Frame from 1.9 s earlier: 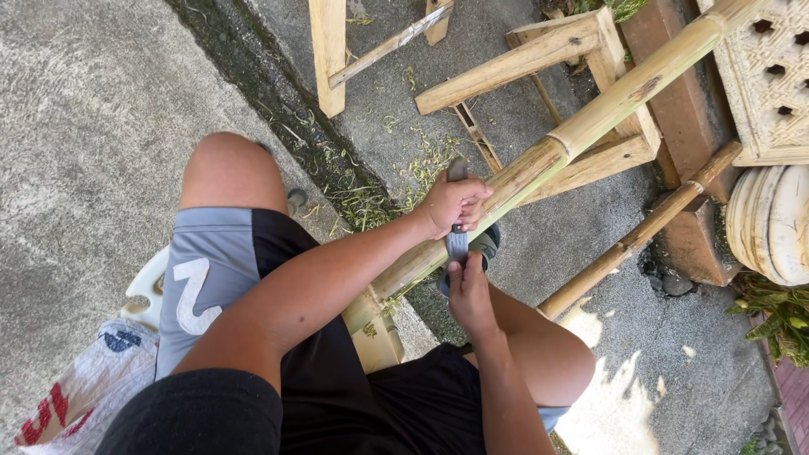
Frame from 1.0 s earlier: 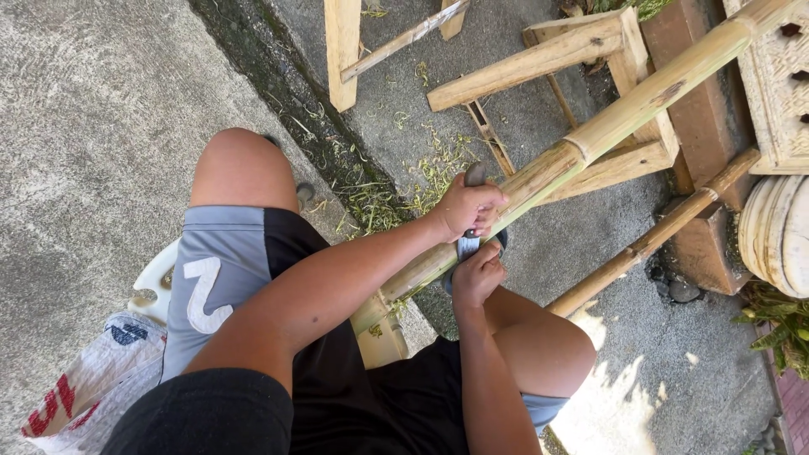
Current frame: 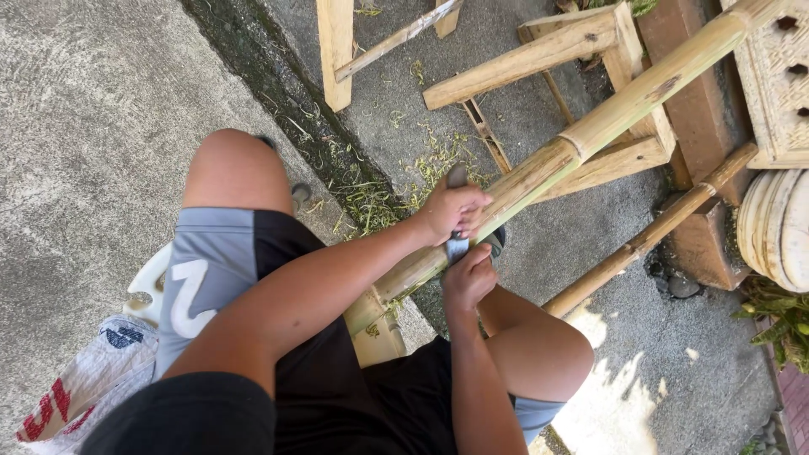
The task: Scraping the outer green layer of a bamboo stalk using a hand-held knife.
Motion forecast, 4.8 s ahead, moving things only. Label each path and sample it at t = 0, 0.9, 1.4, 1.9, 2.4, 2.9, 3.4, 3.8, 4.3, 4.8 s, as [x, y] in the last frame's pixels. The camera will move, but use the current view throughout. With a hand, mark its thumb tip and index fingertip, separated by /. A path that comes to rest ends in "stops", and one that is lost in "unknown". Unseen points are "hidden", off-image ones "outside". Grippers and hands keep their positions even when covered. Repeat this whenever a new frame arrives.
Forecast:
knife with dark handle: [458, 241] [449, 249] [444, 252] [438, 258] [434, 260] [436, 257] [429, 258] [426, 263] [437, 262] [430, 264]
left hand: [490, 195]/[462, 208] [477, 202]/[451, 216] [466, 206]/[442, 221] [466, 210]/[446, 225] [461, 212]/[439, 225] [459, 206]/[436, 225] [458, 212]/[434, 224] [454, 219]/[437, 228] stops
right hand: [486, 242]/[467, 258] [480, 247]/[462, 256] [475, 250]/[458, 260] [445, 283]/[454, 274] [435, 280]/[442, 279] [439, 277]/[445, 274] [431, 280]/[437, 277] [427, 285]/[428, 284] [439, 281]/[442, 278] [442, 274]/[440, 271]

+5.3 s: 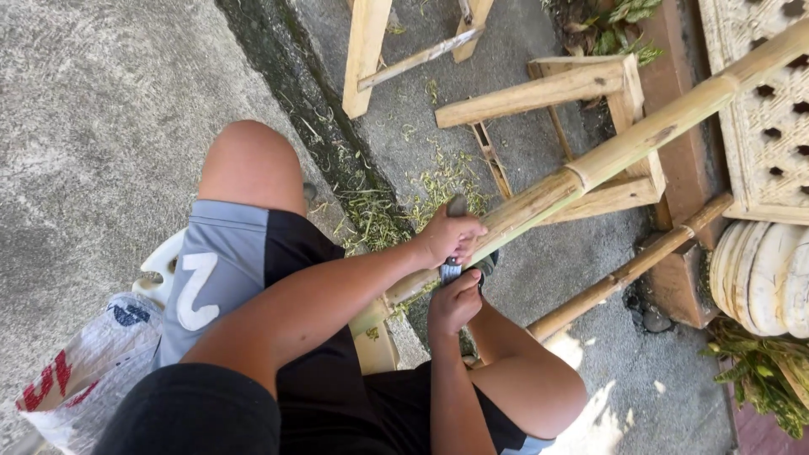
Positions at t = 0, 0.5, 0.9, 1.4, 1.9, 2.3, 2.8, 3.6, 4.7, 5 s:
knife with dark handle: [450, 268] [445, 268] [437, 270] [424, 280] [449, 264] [436, 270] [427, 275] [543, 285] [621, 314] [572, 302]
green bamboo stalk: [566, 183] [566, 183] [566, 183] [566, 183] [566, 183] [566, 183] [566, 183] [566, 183] [570, 208] [573, 212]
left hand: [487, 225]/[468, 236] [480, 225]/[461, 235] [470, 226]/[451, 240] [456, 235]/[444, 244] [482, 224]/[464, 235] [460, 226]/[436, 237] [459, 235]/[441, 242] [555, 337]/[581, 286] [575, 220]/[542, 198] [572, 223]/[544, 204]
right hand: [473, 268]/[450, 276] [469, 269]/[447, 281] [462, 272]/[443, 282] [448, 278]/[425, 288] [473, 265]/[449, 281] [459, 274]/[440, 290] [450, 280]/[425, 294] [570, 262]/[529, 224] [630, 303]/[619, 297] [578, 286]/[568, 292]

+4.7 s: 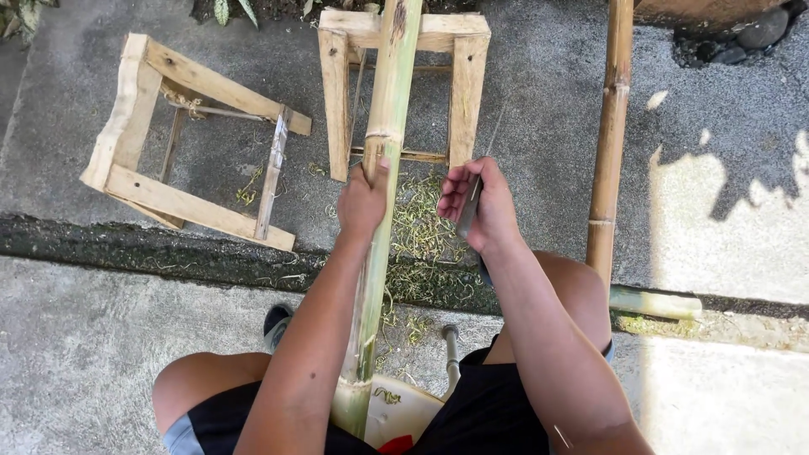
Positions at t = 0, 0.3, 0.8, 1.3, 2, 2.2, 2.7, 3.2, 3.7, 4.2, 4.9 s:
knife with dark handle: [479, 181] [440, 225] [407, 160] [403, 178] [409, 182] [409, 179] [409, 183] [402, 156] [403, 165] [408, 173] [433, 137]
left hand: [385, 161]/[368, 171] [381, 170]/[368, 177] [364, 171]/[366, 171] [386, 169]/[363, 160] [393, 169]/[377, 164] [396, 166]/[371, 162] [396, 169]/[373, 160] [388, 147]/[370, 171] [393, 156]/[367, 171] [398, 160]/[374, 170] [386, 148]/[374, 171]
right hand: [472, 163]/[455, 176] [427, 210]/[425, 226] [423, 189]/[437, 188] [395, 188]/[432, 210] [403, 191]/[434, 214] [403, 189]/[435, 214] [402, 190]/[434, 216] [396, 167]/[424, 202] [400, 172]/[429, 203] [403, 179]/[431, 204] [437, 137]/[432, 182]

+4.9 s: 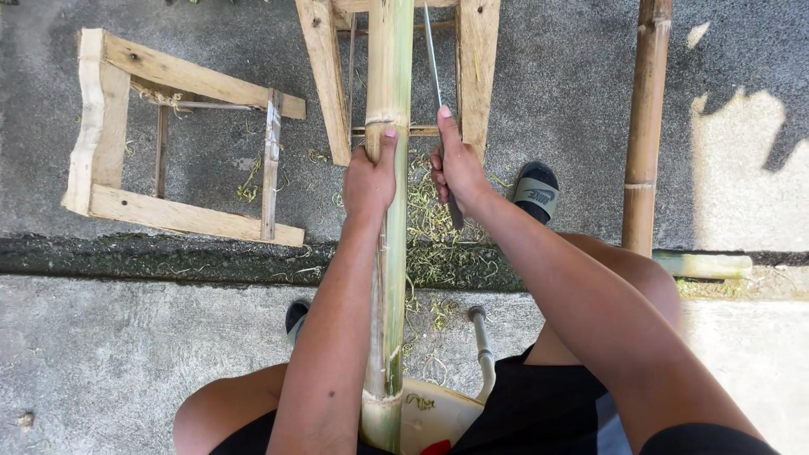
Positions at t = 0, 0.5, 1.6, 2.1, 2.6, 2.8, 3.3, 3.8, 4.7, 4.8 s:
knife with dark handle: [440, 111] [428, 146] [438, 138] [434, 136] [433, 140] [429, 138] [428, 139] [417, 136] stops
left hand: [387, 131]/[379, 157] [370, 131]/[378, 135] [378, 121]/[377, 124] [373, 121]/[380, 127] [379, 124]/[384, 135] [375, 121]/[381, 134] [373, 123]/[380, 133] [364, 116]/[375, 130] stops
right hand: [445, 111]/[444, 164] [416, 159]/[462, 169] [420, 155]/[478, 178] [414, 151]/[471, 176] [417, 156]/[473, 181] [412, 151]/[468, 178] [412, 153]/[469, 177] [400, 148]/[450, 172] [405, 155]/[455, 183] [403, 153]/[451, 181]

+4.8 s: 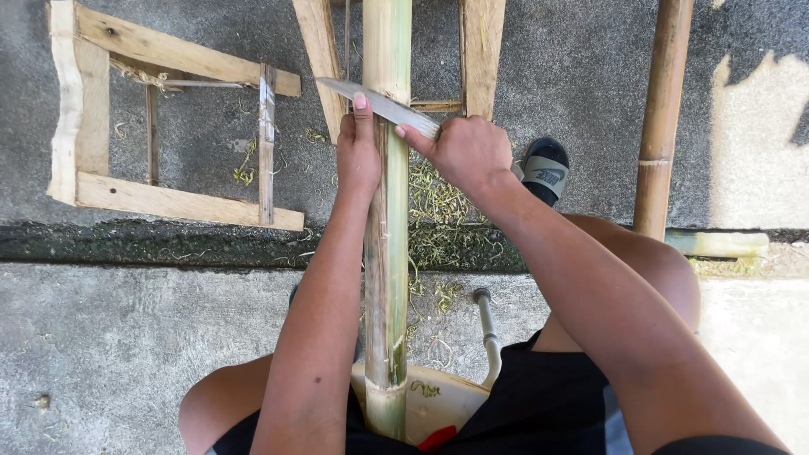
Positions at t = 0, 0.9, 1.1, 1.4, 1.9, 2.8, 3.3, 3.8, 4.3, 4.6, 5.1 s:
knife with dark handle: [415, 123] [401, 122] [407, 125] [409, 123] [412, 116] [430, 130] [430, 125] [428, 126] [424, 125] [412, 122] [422, 134]
left hand: [357, 98]/[372, 114] [349, 92]/[364, 113] [352, 96]/[366, 116] [356, 96]/[370, 113] [331, 103]/[370, 120] [365, 102]/[367, 104] [383, 103]/[377, 93] [379, 104]/[377, 96] [378, 106]/[372, 97] [372, 98]/[368, 97] [358, 103]/[362, 94]
right hand: [399, 137]/[451, 167] [385, 132]/[427, 167] [394, 133]/[439, 167] [396, 134]/[442, 167] [407, 127]/[444, 168] [417, 143]/[465, 166] [416, 140]/[464, 165] [418, 138]/[463, 166] [411, 140]/[460, 168] [402, 132]/[443, 170] [412, 148]/[458, 172]

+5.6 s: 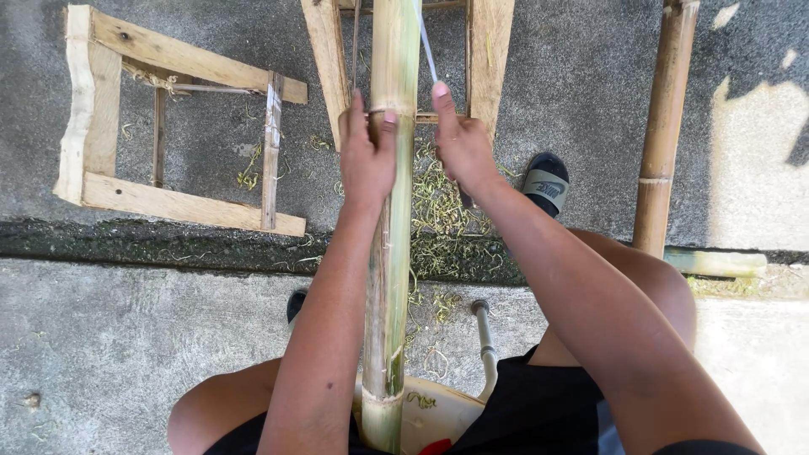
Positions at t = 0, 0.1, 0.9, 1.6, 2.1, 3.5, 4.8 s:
knife with dark handle: [437, 86] [478, 73] [494, 95] [445, 147] [390, 186] [365, 184] [422, 88]
green bamboo stalk: [394, 134] [398, 128] [396, 120] [396, 120] [396, 120] [396, 120] [377, 123]
left hand: [390, 109]/[353, 89] [402, 110]/[373, 75] [429, 401]/[424, 382] [393, 278]/[332, 228] [372, 252]/[356, 238] [378, 158]/[353, 198] [347, 135]/[353, 143]
right hand: [438, 93]/[448, 147] [468, 84]/[475, 130] [486, 80]/[478, 101] [425, 147]/[426, 183] [384, 208]/[401, 248] [391, 134]/[428, 162] [430, 112]/[466, 144]

